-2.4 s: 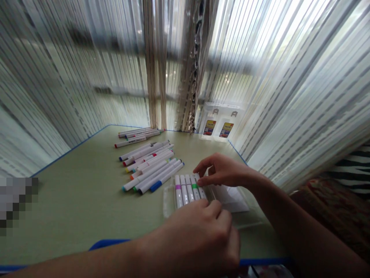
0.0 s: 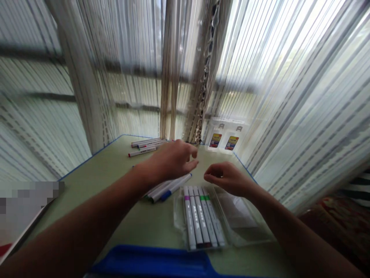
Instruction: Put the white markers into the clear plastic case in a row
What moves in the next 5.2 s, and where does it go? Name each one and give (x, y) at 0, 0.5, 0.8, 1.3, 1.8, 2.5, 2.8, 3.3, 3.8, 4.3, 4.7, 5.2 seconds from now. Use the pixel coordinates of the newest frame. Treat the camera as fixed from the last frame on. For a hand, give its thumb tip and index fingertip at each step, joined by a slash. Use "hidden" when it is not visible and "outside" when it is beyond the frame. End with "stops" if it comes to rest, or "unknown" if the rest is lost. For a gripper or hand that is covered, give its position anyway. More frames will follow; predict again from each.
white marker with a dark band: (151, 162) (151, 162) (151, 162) (151, 162) (151, 161) (172, 141) (182, 156) (197, 157) (205, 156) (210, 157) stops
left hand: (197, 162)/(193, 162) (154, 150)/(151, 152) (158, 158)/(155, 157) (153, 157)/(153, 153) (155, 158)/(154, 158) (172, 136)/(173, 146) (188, 144)/(189, 153) (200, 157)/(200, 155) (195, 152)/(195, 153) (200, 167)/(206, 156) (200, 167)/(205, 157) (198, 158)/(203, 159)
right hand: (204, 178)/(206, 182) (203, 176)/(207, 182) (204, 176)/(206, 182) (203, 176)/(206, 183) (204, 176)/(206, 183) (205, 174)/(206, 181) (204, 171)/(207, 179) (203, 170)/(202, 181) (214, 156)/(212, 159) (222, 150)/(223, 153) stops

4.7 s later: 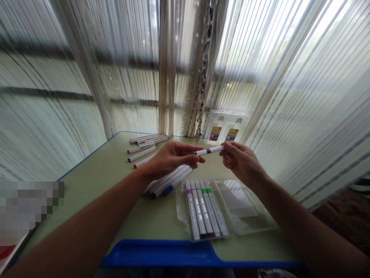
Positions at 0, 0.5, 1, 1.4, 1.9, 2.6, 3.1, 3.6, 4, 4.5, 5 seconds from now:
white marker with a dark band: (211, 151) (211, 152) (210, 152) (209, 152) (209, 152) (209, 151) (208, 150) (206, 151) (205, 153) (203, 155) (204, 157)
left hand: (202, 160)/(206, 151) (199, 152)/(204, 153) (201, 163)/(206, 152) (202, 165)/(204, 152) (199, 152)/(202, 153) (201, 162)/(203, 152) (197, 150)/(198, 150) (201, 155)/(197, 153) (200, 156)/(198, 155) (201, 158)/(200, 156) (203, 157)/(202, 156)
right hand: (223, 143)/(223, 147) (222, 143)/(223, 147) (222, 143)/(223, 147) (222, 144)/(223, 147) (222, 144)/(223, 147) (223, 144)/(223, 147) (222, 145)/(223, 148) (220, 146)/(219, 150) (218, 149)/(217, 152) (214, 153)/(213, 155) (212, 156)/(211, 158)

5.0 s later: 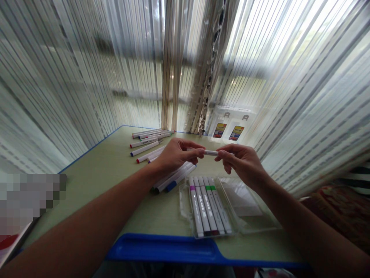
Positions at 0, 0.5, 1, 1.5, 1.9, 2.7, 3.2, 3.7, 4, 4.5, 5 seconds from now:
white marker with a dark band: (210, 153) (214, 159) (211, 156) (210, 151) (209, 150) (208, 149) (210, 144) (210, 142) (213, 143) (216, 148) (210, 149)
left hand: (209, 153)/(207, 152) (214, 164)/(215, 158) (208, 158)/(212, 155) (200, 149)/(203, 148) (195, 146)/(198, 144) (196, 145)/(197, 145) (196, 141)/(200, 142) (193, 141)/(201, 140) (197, 144)/(205, 140) (200, 151)/(208, 145) (199, 149)/(201, 146)
right hand: (218, 153)/(216, 154) (209, 162)/(212, 161) (213, 158)/(213, 159) (219, 153)/(214, 150) (223, 155)/(214, 147) (221, 151)/(215, 148) (227, 142)/(220, 144) (229, 140)/(223, 143) (229, 141)/(224, 143) (230, 141)/(226, 142) (224, 146)/(221, 148)

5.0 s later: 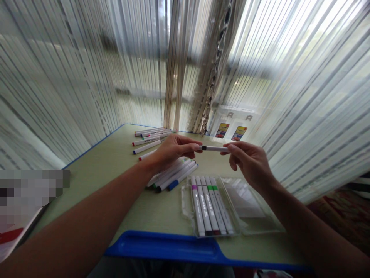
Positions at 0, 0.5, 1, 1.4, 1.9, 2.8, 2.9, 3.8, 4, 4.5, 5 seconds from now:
white marker with a dark band: (213, 148) (211, 156) (216, 161) (210, 154) (208, 148) (212, 143) (213, 143) (216, 142) (215, 143) (214, 147) (213, 152)
left hand: (202, 148)/(203, 145) (210, 161)/(207, 158) (215, 169)/(213, 161) (207, 156)/(207, 151) (199, 145)/(200, 143) (193, 139)/(199, 138) (193, 140)/(200, 138) (201, 143)/(205, 141) (201, 144)/(203, 142) (204, 148)/(202, 148) (208, 155)/(206, 154)
right hand: (228, 146)/(224, 148) (214, 159)/(216, 158) (211, 164)/(215, 163) (214, 158)/(215, 158) (222, 151)/(218, 149) (231, 144)/(225, 142) (233, 142)/(228, 141) (234, 141)/(230, 142) (234, 142)/(230, 142) (229, 145)/(226, 146) (220, 155)/(219, 152)

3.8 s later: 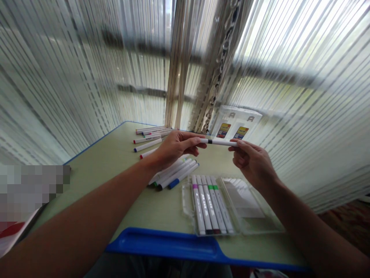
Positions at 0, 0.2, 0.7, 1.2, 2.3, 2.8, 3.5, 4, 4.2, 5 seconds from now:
white marker with a dark band: (218, 142) (217, 143) (215, 147) (215, 152) (217, 157) (215, 153) (213, 148) (212, 148) (212, 147) (216, 142)
left hand: (203, 142)/(207, 140) (203, 143)/(205, 141) (206, 147)/(204, 147) (210, 154)/(207, 153) (219, 161)/(219, 158) (208, 149)/(211, 150) (198, 141)/(202, 144) (197, 140)/(201, 143) (197, 140)/(201, 143) (197, 137)/(204, 138)
right hand: (236, 142)/(232, 142) (236, 142)/(232, 142) (231, 145)/(228, 145) (222, 154)/(221, 151) (217, 159)/(219, 162) (220, 156)/(219, 154) (225, 154)/(222, 147) (227, 154)/(221, 149) (229, 150)/(222, 147) (233, 143)/(229, 143)

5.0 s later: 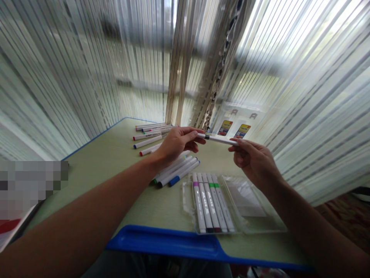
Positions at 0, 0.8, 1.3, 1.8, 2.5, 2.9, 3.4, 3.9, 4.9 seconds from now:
white marker with a dark band: (217, 139) (216, 143) (217, 151) (220, 157) (217, 150) (217, 149) (220, 143) (223, 141) (217, 146)
left hand: (199, 134)/(205, 135) (206, 141)/(207, 140) (213, 153)/(210, 152) (220, 161)/(219, 161) (213, 152)/(214, 152) (210, 147)/(210, 152) (204, 140)/(208, 144) (207, 142)/(214, 138) (208, 148)/(208, 147)
right hand: (235, 140)/(231, 141) (227, 146)/(226, 148) (221, 154)/(219, 153) (215, 160)/(217, 159) (225, 150)/(219, 148) (232, 147)/(222, 145) (239, 140)/(231, 140) (242, 138)/(235, 139) (228, 146)/(226, 147)

